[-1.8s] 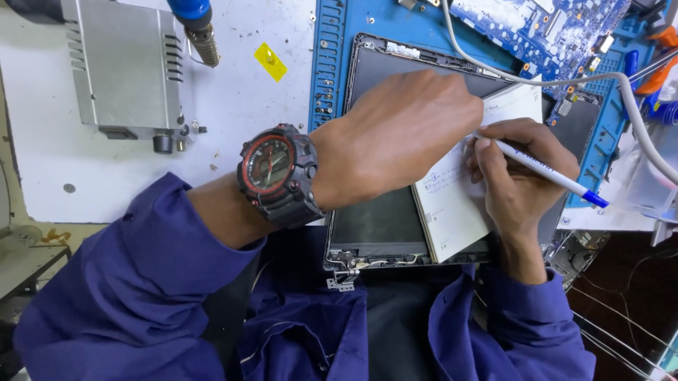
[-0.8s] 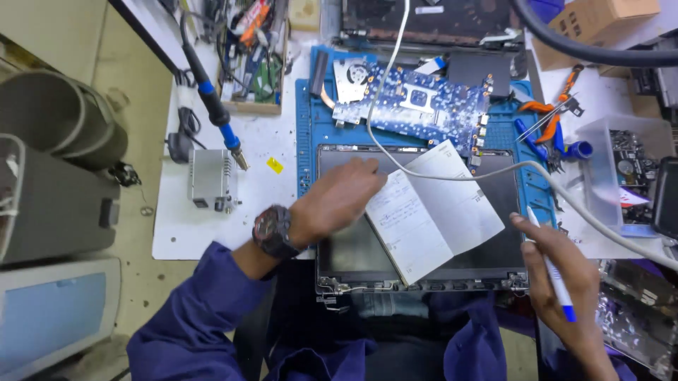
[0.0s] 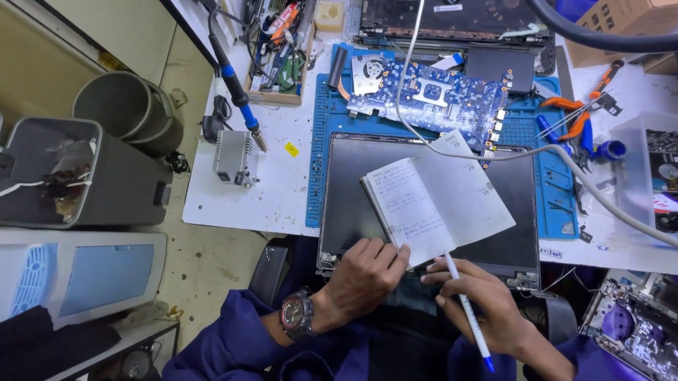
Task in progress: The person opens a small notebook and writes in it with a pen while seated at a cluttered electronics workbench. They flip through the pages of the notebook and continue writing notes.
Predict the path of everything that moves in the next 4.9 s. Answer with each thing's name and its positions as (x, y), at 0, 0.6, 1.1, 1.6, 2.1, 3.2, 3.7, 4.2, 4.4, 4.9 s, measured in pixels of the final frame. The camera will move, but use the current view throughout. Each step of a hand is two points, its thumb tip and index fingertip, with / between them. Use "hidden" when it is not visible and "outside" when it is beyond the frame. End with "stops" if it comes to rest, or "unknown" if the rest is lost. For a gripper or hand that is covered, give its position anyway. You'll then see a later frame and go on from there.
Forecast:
small notebook: (436, 199) (427, 194) (419, 191) (418, 192) (421, 203) stops
white pen with blue end: (468, 310) (448, 239) (485, 221) (491, 227) (488, 224) (496, 253) (484, 287) (497, 260) (474, 255) (431, 305)
left hand: (402, 252)/(404, 245) (400, 254)/(397, 252) (395, 250)/(395, 246) (393, 245)/(395, 242) (404, 265)/(409, 252) (409, 273)/(410, 259) (403, 270)/(400, 268) (402, 267)/(407, 261) (399, 267)/(406, 260) (397, 267)/(397, 259)
right hand: (439, 294)/(443, 295) (426, 223)/(422, 209) (444, 215)/(443, 213) (450, 218)/(449, 214) (452, 219)/(449, 216) (457, 235)/(451, 225) (457, 256)/(455, 249) (483, 247)/(481, 223) (453, 241)/(468, 236) (415, 290)/(414, 286)

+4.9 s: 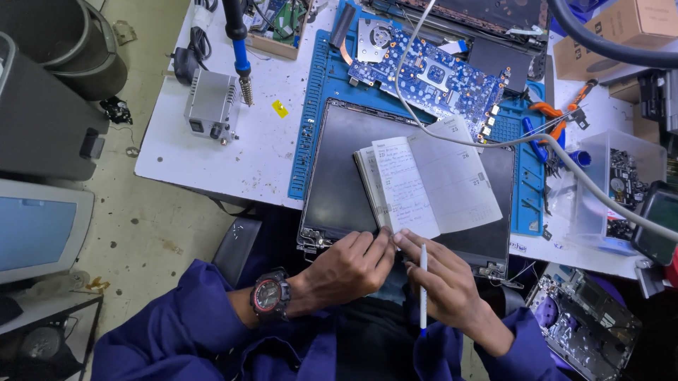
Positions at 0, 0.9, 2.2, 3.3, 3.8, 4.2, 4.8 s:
white pen with blue end: (424, 287) (461, 247) (433, 266) (430, 265) (432, 265) (489, 251) (470, 260)
right hand: (408, 270)/(407, 267) (438, 223)/(446, 219) (415, 241)/(415, 249) (407, 242)/(412, 246) (410, 240)/(413, 245) (477, 222)/(477, 230) (453, 231)/(452, 239)

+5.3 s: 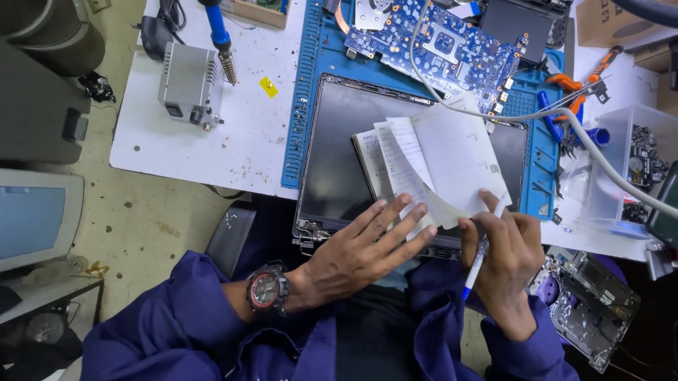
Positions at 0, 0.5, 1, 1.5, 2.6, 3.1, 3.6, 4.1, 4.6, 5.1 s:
white pen with blue end: (483, 249) (478, 238) (470, 230) (448, 264) (441, 260) (456, 272) (494, 233) (481, 228) (484, 227) (477, 228)
left hand: (400, 243)/(435, 226) (400, 251)/(405, 227) (402, 253)/(404, 228) (410, 254)/(401, 240) (410, 252)/(395, 240) (407, 245)/(399, 238) (446, 265)/(454, 204) (431, 271)/(449, 210) (440, 263)/(450, 206) (438, 260)/(453, 209)
right hand: (460, 220)/(474, 222) (454, 215)/(467, 216) (451, 201)/(472, 215) (415, 239)/(426, 250) (418, 232)/(422, 241) (434, 245)/(441, 251) (489, 209)/(489, 219) (471, 206)/(468, 201) (468, 204)/(470, 197) (456, 207)/(470, 213)

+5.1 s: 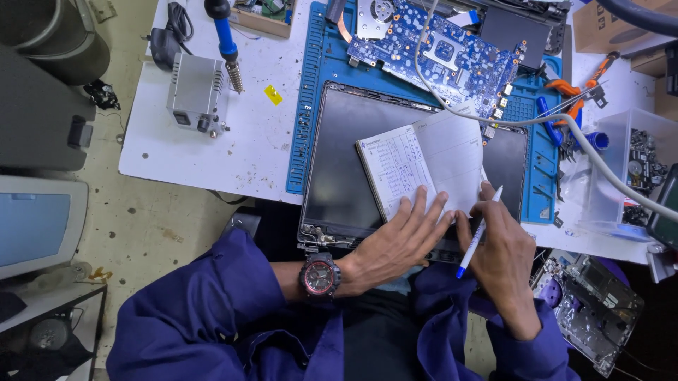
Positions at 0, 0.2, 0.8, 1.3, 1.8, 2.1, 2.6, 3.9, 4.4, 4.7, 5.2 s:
white pen with blue end: (480, 232) (478, 233) (477, 234) (476, 235) (475, 235) (475, 235) (476, 236) (478, 246) (460, 208) stops
left hand: (441, 263)/(455, 213) (434, 263)/(454, 213) (439, 266)/(444, 225) (431, 250)/(444, 224) (431, 248)/(443, 223) (431, 248)/(443, 223) (430, 248)/(444, 224) (438, 259)/(448, 229) (432, 253)/(435, 233) stops
right hand: (458, 211)/(472, 216) (458, 212)/(471, 220) (448, 213)/(463, 217) (449, 214)/(464, 219) (450, 214)/(465, 219) (451, 214)/(465, 219) (452, 214)/(465, 221) (462, 223)/(445, 198) (424, 191)/(424, 178) (427, 189)/(429, 181) (429, 186)/(428, 179)

